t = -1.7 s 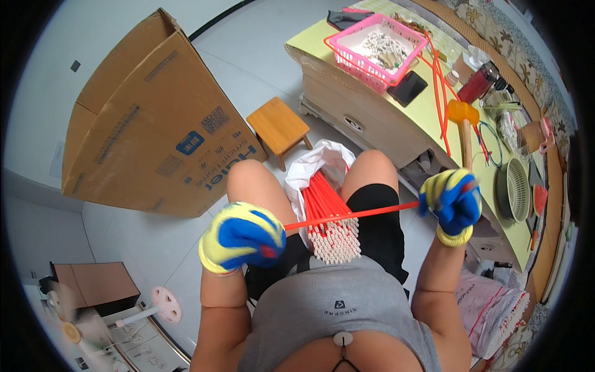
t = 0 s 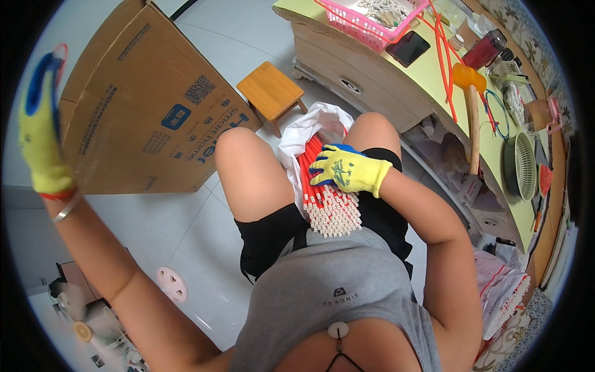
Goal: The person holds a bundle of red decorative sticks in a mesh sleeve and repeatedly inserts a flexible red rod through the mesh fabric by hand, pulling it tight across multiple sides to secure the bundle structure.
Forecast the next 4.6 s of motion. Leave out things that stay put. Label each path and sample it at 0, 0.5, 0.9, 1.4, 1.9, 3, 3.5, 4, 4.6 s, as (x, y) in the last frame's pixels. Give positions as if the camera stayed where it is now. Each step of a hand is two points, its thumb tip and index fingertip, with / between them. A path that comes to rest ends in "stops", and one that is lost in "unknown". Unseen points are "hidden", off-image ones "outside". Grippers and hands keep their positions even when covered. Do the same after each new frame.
flexible red plastic rod: hidden (408, 115) (361, 139) (354, 189) (333, 179) hidden hidden hidden hidden
flexible red plastic rod: hidden hidden hidden hidden hidden hidden hidden (348, 137) (361, 145)
left hand: (73, 76)/(71, 48) (296, 190)/(309, 181) (257, 144)/(275, 122) (196, 190)/(225, 212) (308, 228)/(307, 221) unknown
right hand: (334, 185)/(317, 182) (500, 111)/(493, 87) (488, 138)/(487, 125) (477, 137)/(469, 133) (359, 221)/(350, 208) (334, 176)/(318, 167) (323, 194)/(309, 191) (393, 142)/(376, 120) (480, 149)/(484, 142)

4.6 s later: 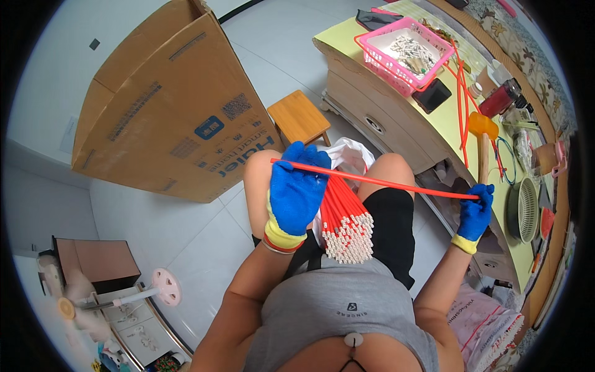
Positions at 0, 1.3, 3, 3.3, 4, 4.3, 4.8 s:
flexible red plastic rod: (381, 182) (352, 209) hidden hidden hidden hidden hidden
flexible red plastic rod: hidden hidden (430, 163) (397, 180) (366, 214) (357, 202) (354, 202)
left hand: (280, 161)/(299, 151) (333, 252)/(342, 244) (329, 220)/(342, 210) (307, 174)/(323, 159) (302, 248)/(311, 239) (324, 255)/(336, 242) (323, 254)/(337, 240)
right hand: (487, 194)/(491, 187) (365, 250)/(353, 230) (517, 171)/(513, 148) (508, 193)/(514, 181) (423, 241)/(419, 228) (373, 251)/(373, 241) (370, 249)/(369, 241)

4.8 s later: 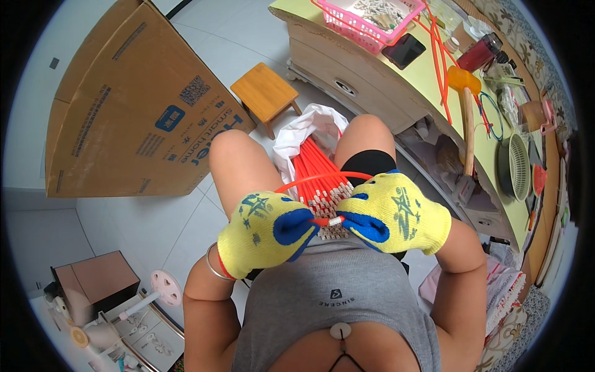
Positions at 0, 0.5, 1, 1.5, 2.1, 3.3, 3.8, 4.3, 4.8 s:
flexible red plastic rod: (325, 174) (324, 169) (290, 156) (53, 66) hidden hidden hidden hidden hidden
flexible red plastic rod: hidden hidden hidden hidden hidden (426, 115) (352, 128) (329, 135) (349, 160)
left hand: (300, 235)/(313, 219) (301, 236)/(314, 222) (281, 221)/(293, 198) (49, 99)/(46, 78) (275, 169)/(279, 157) (300, 188)/(313, 172) (235, 144)/(249, 114) (221, 169)/(223, 117) (200, 160)/(232, 177)
right hand: (351, 225)/(348, 215) (356, 221)/(337, 205) (349, 195)/(331, 166) (342, 190)/(319, 186) (331, 190)/(312, 181) (522, 105)/(513, 73) (473, 130)/(474, 122) (434, 126)/(434, 123) (446, 126)/(447, 123)

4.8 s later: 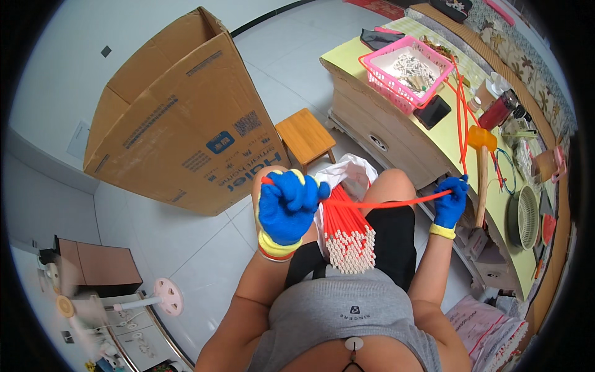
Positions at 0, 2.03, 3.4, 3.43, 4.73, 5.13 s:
flexible red plastic rod: (377, 206) (144, 59) hidden hidden hidden hidden
flexible red plastic rod: hidden hidden (391, 190) (389, 191) (358, 219) (356, 212)
left hand: (264, 183)/(285, 203) (129, 51)/(132, 25) (299, 186)/(316, 166) (295, 185)/(312, 165) (339, 262)/(339, 257) (336, 265)/(347, 257)
right hand: (462, 181)/(464, 178) (352, 236)/(331, 228) (491, 192)/(490, 178) (487, 193)/(486, 180) (373, 259)/(373, 252) (373, 259)/(358, 248)

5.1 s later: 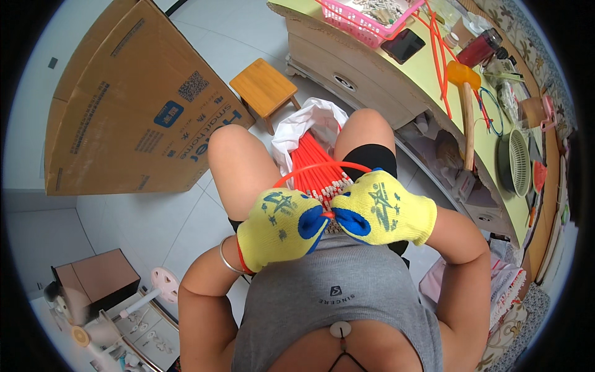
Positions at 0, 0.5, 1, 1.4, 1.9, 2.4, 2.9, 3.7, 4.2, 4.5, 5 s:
flexible red plastic rod: (325, 164) (311, 151) (161, 76) (41, 62) hidden hidden hidden hidden hidden hidden hidden
flexible red plastic rod: hidden hidden hidden hidden (380, 124) (342, 144) (330, 177) (326, 174) (322, 194) (290, 152) (78, 84)
left hand: (311, 228)/(323, 218) (254, 180)/(265, 192) (70, 125)/(82, 164) unknown
right hand: (354, 215)/(335, 204) (364, 145)/(357, 129) (344, 182)/(327, 174) (341, 158)/(329, 139) (510, 121)/(510, 104) (478, 119)/(475, 103) (356, 219)/(344, 211) (351, 215)/(331, 202) (340, 215)/(328, 201) (338, 161)/(323, 126) (321, 187)/(305, 183)

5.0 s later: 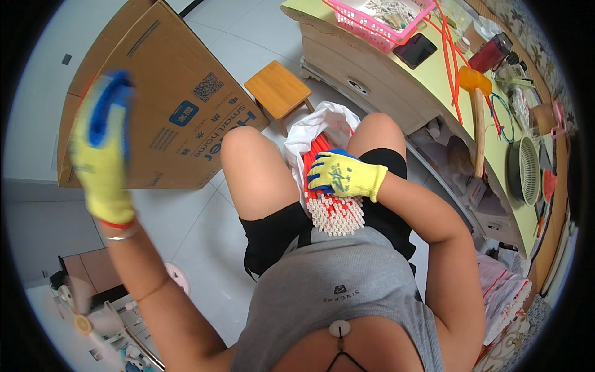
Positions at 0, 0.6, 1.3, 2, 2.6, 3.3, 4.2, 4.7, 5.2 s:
flexible red plastic rod: hidden hidden (404, 127) (351, 187) (335, 183) (323, 220) (332, 188) (333, 186) (323, 181)
left hand: (119, 106)/(116, 82) (271, 172)/(274, 159) (316, 194)/(330, 176) (205, 203)/(222, 220) (315, 234)/(315, 227) (235, 205)/(241, 215) (318, 233)/(316, 224) (318, 231)/(316, 221) (314, 234)/(316, 226)
right hand: (329, 190)/(313, 186) (323, 192)/(306, 185) (522, 105)/(524, 84) (473, 137)/(458, 135) (367, 225)/(358, 212) (417, 184)/(385, 199) (354, 230)/(354, 214) (353, 227)/(358, 218) (347, 224)/(341, 211)

